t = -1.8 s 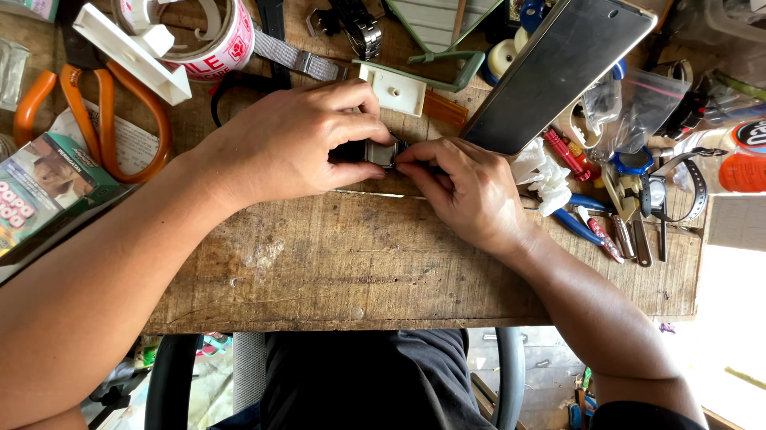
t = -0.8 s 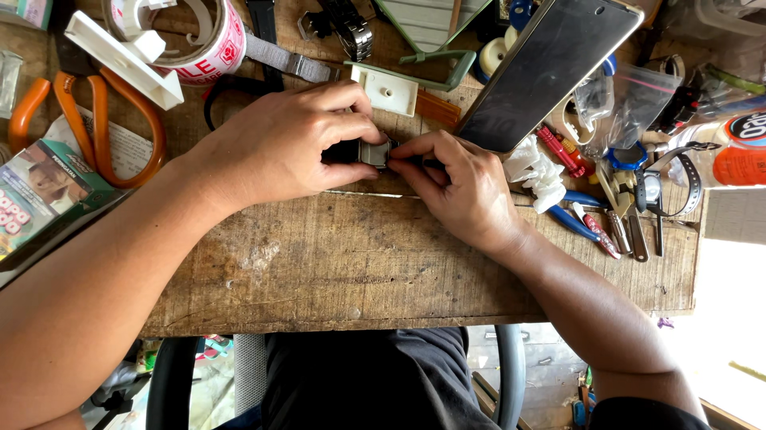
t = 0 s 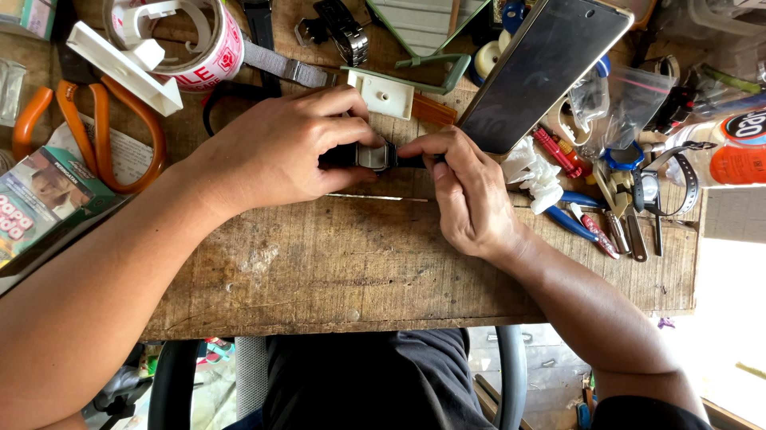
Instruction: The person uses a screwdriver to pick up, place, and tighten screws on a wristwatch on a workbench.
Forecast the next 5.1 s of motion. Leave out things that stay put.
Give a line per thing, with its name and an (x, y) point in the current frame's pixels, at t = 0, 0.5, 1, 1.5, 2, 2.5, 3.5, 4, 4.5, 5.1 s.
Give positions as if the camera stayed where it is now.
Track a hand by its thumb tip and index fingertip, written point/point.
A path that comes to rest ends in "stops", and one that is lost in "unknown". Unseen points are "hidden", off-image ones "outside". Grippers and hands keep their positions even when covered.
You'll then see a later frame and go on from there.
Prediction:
thin black rubber gasket: hidden hidden (427, 145) (418, 146) (414, 148) (387, 147) (389, 147) hidden hidden hidden
left hand: (369, 182)/(374, 143) (371, 183)/(378, 145) (366, 179)/(379, 161) (366, 178)/(376, 163) (365, 176)/(376, 166) (363, 177)/(382, 164) (374, 179)/(381, 161) (483, 298)/(464, 273) (276, 247)/(291, 245) (287, 140)/(289, 148)
right hand: (442, 162)/(408, 151) (421, 161)/(428, 144) (431, 150)/(431, 132) (420, 151)/(418, 136) (414, 154)/(417, 137) (403, 162)/(403, 139) (402, 163)/(405, 147) (417, 164)/(402, 149) (420, 161)/(402, 146) (425, 165)/(408, 150)

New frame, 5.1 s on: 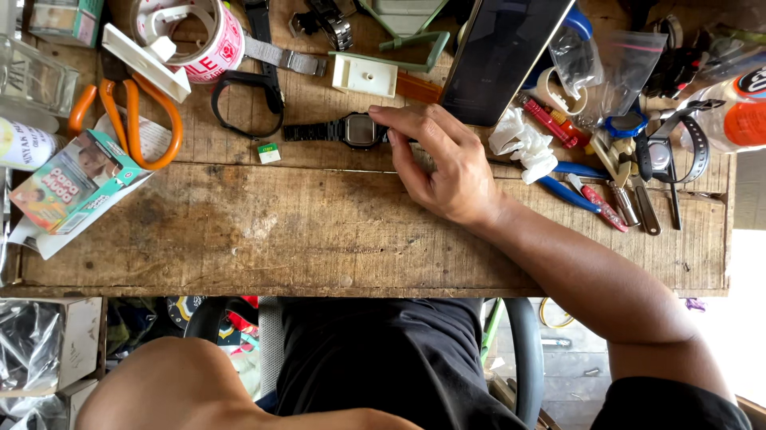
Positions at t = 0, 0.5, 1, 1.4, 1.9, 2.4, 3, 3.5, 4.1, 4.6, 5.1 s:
left hand: (268, 113)/(272, 120) (529, 235)/(517, 260) (359, 104)/(353, 105) (356, 134)/(353, 127) (352, 147)/(352, 135) (354, 152)/(358, 129) stops
right hand: (392, 129)/(371, 113) (393, 125)/(371, 109) (403, 127)/(384, 110) (397, 126)/(378, 112) (384, 124)/(372, 111) (388, 126)/(375, 105) (377, 127)/(372, 109) stops

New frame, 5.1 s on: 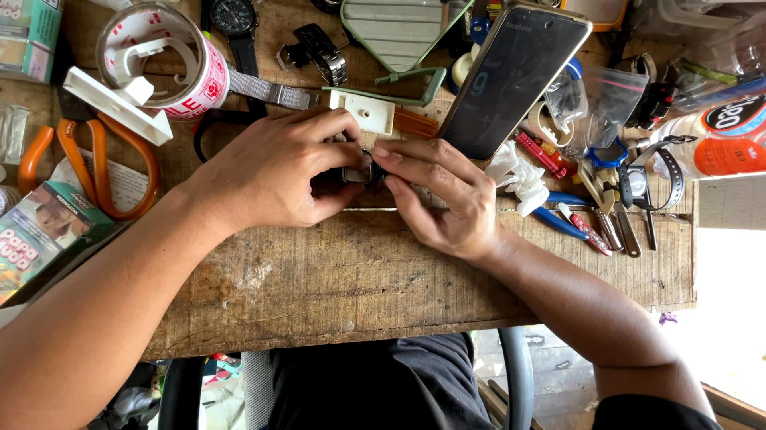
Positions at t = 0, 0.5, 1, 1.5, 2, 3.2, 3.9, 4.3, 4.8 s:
thin black rubber gasket: (369, 156) (369, 156) (368, 158) (366, 157) (368, 159) (373, 163) (375, 163) (392, 159) (385, 158)
right hand: (391, 175)/(381, 157) (384, 173)/(382, 158) (381, 179)/(377, 165) (384, 173)/(378, 158) (379, 182)/(380, 167) (381, 173)/(391, 157) (382, 180)/(395, 163) (404, 152)/(406, 140) (399, 151)/(399, 140)

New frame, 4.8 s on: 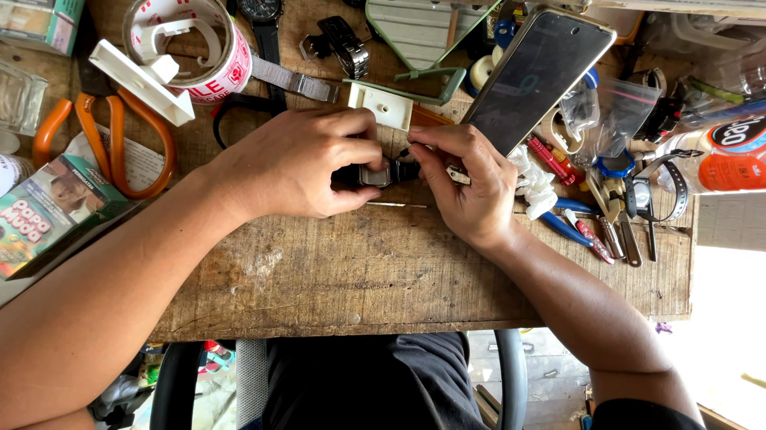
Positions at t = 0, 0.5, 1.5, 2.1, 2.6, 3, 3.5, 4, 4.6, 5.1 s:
thin black rubber gasket: (405, 153) (402, 153) (403, 154) (412, 162) (413, 152) (409, 156) (417, 161) (399, 165) (389, 172) (395, 159)
right hand: (418, 146)/(420, 136) (412, 151)/(412, 131) (415, 154)/(403, 131) (398, 165)/(422, 155) (420, 157)/(415, 137) (420, 152)/(420, 137) (407, 160)/(429, 152) (413, 167)/(410, 151) (399, 174)/(399, 157) (394, 173)/(414, 162)

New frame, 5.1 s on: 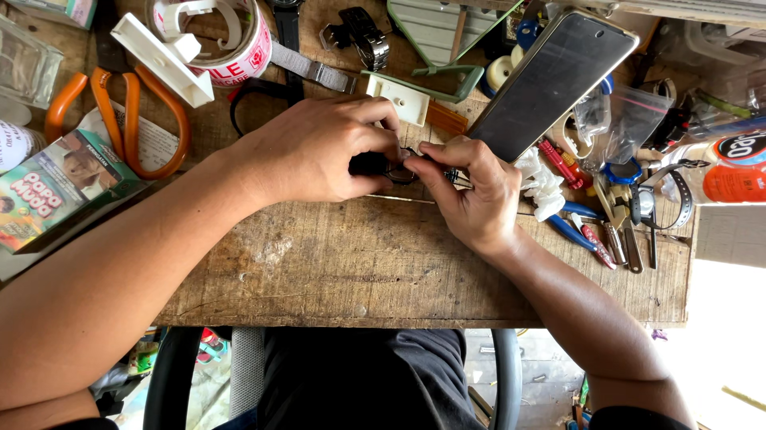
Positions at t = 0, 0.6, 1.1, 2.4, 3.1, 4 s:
left hand: (387, 188)/(391, 167) (394, 189)/(383, 172) (391, 186)/(387, 169) (386, 191)/(420, 112) (394, 188)/(398, 156) (392, 187)/(396, 144)
right hand: (410, 166)/(432, 156) (399, 180)/(407, 162) (394, 184)/(408, 166) (415, 151)/(424, 136) (401, 165)/(418, 149) (474, 160)/(458, 151)

